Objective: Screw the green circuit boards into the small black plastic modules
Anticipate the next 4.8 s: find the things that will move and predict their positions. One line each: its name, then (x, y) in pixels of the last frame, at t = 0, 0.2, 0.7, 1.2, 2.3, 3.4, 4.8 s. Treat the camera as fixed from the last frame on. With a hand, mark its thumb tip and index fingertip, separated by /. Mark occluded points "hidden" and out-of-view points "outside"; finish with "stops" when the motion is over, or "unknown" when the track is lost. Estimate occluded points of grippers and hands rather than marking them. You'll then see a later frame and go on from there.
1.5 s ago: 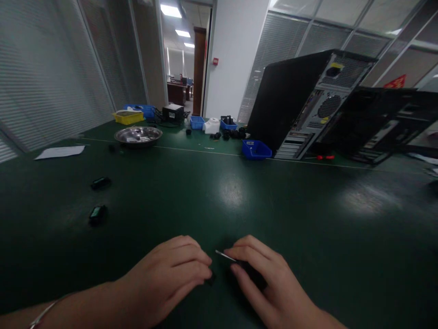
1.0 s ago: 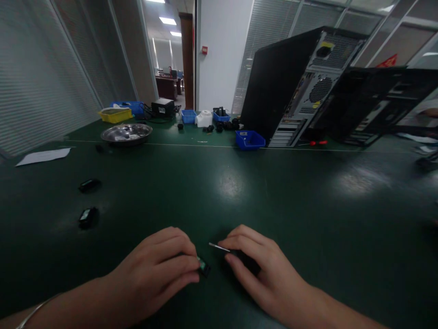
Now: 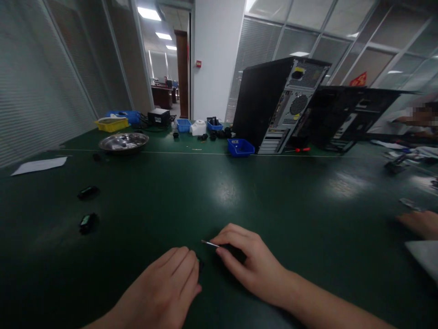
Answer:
small dark-handled screwdriver: (225, 249) (225, 247) (256, 240) (252, 241) (248, 244) (238, 245) (225, 241)
black module with green circuit board: (199, 264) (199, 265) (195, 262) (196, 260) (125, 200) stops
black module with green circuit board: (87, 223) (87, 223) (87, 223) (87, 223) (87, 223) (129, 219) (194, 247)
left hand: (201, 283)/(204, 272) (197, 273)/(203, 274) (184, 259)/(194, 268) (192, 252)/(196, 269) (173, 294)/(177, 290) (128, 222)/(146, 211) (192, 249)/(206, 247)
right hand: (220, 250)/(207, 249) (221, 250)/(211, 248) (236, 230)/(252, 246) (232, 232)/(249, 248) (228, 237)/(244, 254) (218, 246)/(233, 256) (221, 248)/(215, 243)

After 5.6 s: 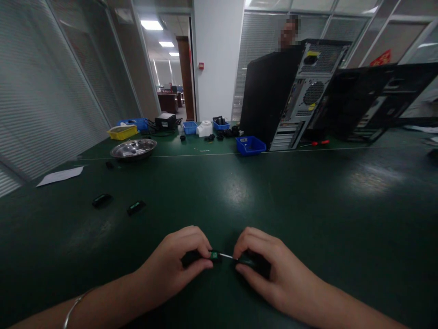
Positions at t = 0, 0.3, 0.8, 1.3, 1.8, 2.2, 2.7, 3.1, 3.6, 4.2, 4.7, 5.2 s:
small dark-handled screwdriver: (243, 260) (245, 261) (245, 261) (243, 261) (244, 250) (248, 239) (244, 248) (244, 256) (244, 257) (242, 258) (241, 262) (244, 257)
left hand: (209, 261)/(209, 265) (208, 261)/(211, 262) (208, 262)/(212, 264) (209, 264)/(210, 267) (209, 266)/(209, 263) (192, 259)/(222, 240) (201, 261)/(215, 257) (206, 264)/(214, 254) stops
right hand: (243, 267)/(235, 266) (243, 265)/(235, 264) (242, 265)/(236, 266) (237, 263)/(233, 265) (239, 249)/(236, 255) (244, 237)/(238, 239) (245, 255)/(234, 251) (247, 263)/(233, 261) (248, 265)/(234, 263) (246, 265)/(232, 263) (245, 268)/(230, 266) (247, 262)/(236, 264)

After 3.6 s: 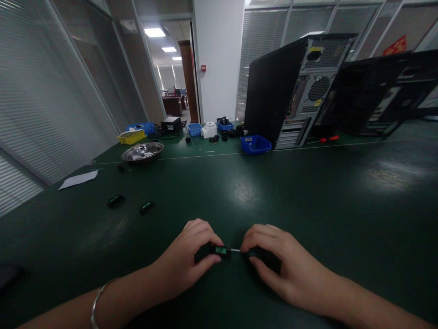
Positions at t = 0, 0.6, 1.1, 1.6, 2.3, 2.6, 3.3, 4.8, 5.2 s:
black module with green circuit board: (220, 250) (218, 252) (218, 251) (218, 251) (218, 251) (218, 250) (219, 253) (209, 229) (139, 190)
left hand: (216, 257)/(224, 251) (216, 258)/(223, 252) (216, 259)/(223, 253) (216, 259)/(222, 253) (213, 258)/(220, 246) (217, 262)/(221, 248) (215, 256)/(225, 258) (202, 230)/(212, 234) (142, 188)/(142, 189)

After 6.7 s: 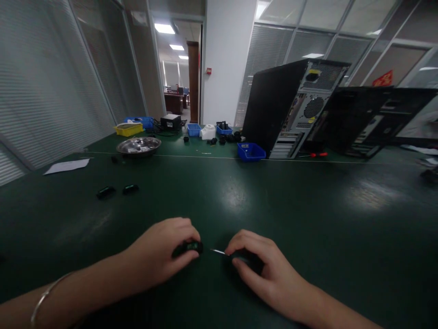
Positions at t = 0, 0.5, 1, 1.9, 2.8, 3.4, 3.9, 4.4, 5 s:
small dark-handled screwdriver: (235, 257) (232, 261) (231, 262) (230, 265) (229, 264) (229, 265) (229, 263) stops
black module with green circuit board: (191, 247) (197, 264) (198, 266) (196, 265) (198, 261) (196, 262) (196, 261) (197, 258) (198, 256)
left hand: (192, 253)/(197, 249) (201, 276)/(203, 267) (203, 275)/(205, 270) (202, 274)/(204, 269) (205, 272)/(204, 271) (202, 273)/(204, 268) (204, 270)/(205, 268) (204, 269)/(205, 265) (205, 266)/(206, 265)
right hand: (237, 261)/(227, 260) (236, 267)/(224, 268) (233, 267)/(221, 272) (231, 270)/(218, 273) (230, 271)/(208, 262) (230, 271)/(209, 267) (229, 273)/(208, 265) (230, 271)/(208, 261) (228, 269)/(206, 259)

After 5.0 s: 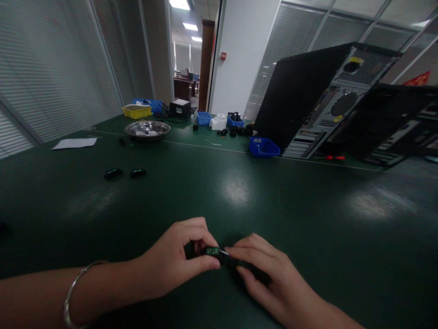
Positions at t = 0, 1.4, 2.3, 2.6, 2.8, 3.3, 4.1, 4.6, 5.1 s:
small dark-handled screwdriver: (243, 262) (248, 254) (247, 258) (246, 265) (245, 262) (244, 262) (243, 263) (246, 257) (247, 257)
black module with green circuit board: (211, 252) (208, 255) (206, 248) (205, 244) (207, 248) (209, 254) (213, 255) (211, 258) (217, 263)
left hand: (218, 264)/(219, 262) (202, 258)/(218, 256) (205, 253)/(215, 250) (205, 250)/(212, 249) (206, 254)/(216, 251) (208, 260)/(220, 257) (213, 261)/(224, 263) (211, 265)/(225, 258) (210, 265)/(218, 271)
right hand: (242, 270)/(220, 257) (247, 260)/(230, 250) (248, 265)/(231, 258) (249, 272)/(232, 268) (247, 267)/(230, 263) (246, 270)/(230, 266) (245, 270)/(229, 266) (248, 265)/(235, 258) (248, 261)/(235, 256)

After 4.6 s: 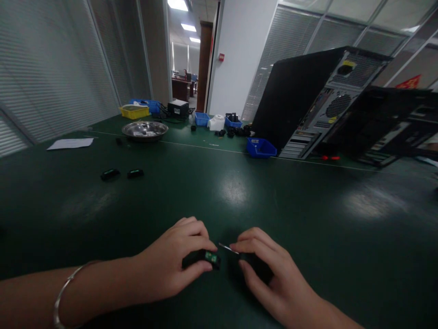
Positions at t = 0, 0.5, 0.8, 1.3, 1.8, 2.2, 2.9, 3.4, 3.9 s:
black module with green circuit board: (209, 258) (215, 262) (216, 263) (216, 264) (217, 264) (214, 263) (211, 262) (209, 260) (215, 258)
left hand: (209, 265)/(222, 257) (207, 264)/(215, 270) (210, 264)/(220, 270) (210, 263)/(217, 271) (210, 263)/(218, 272) (205, 258)/(214, 266) (204, 261)/(219, 267) (208, 271)/(205, 277) (200, 258)/(215, 276)

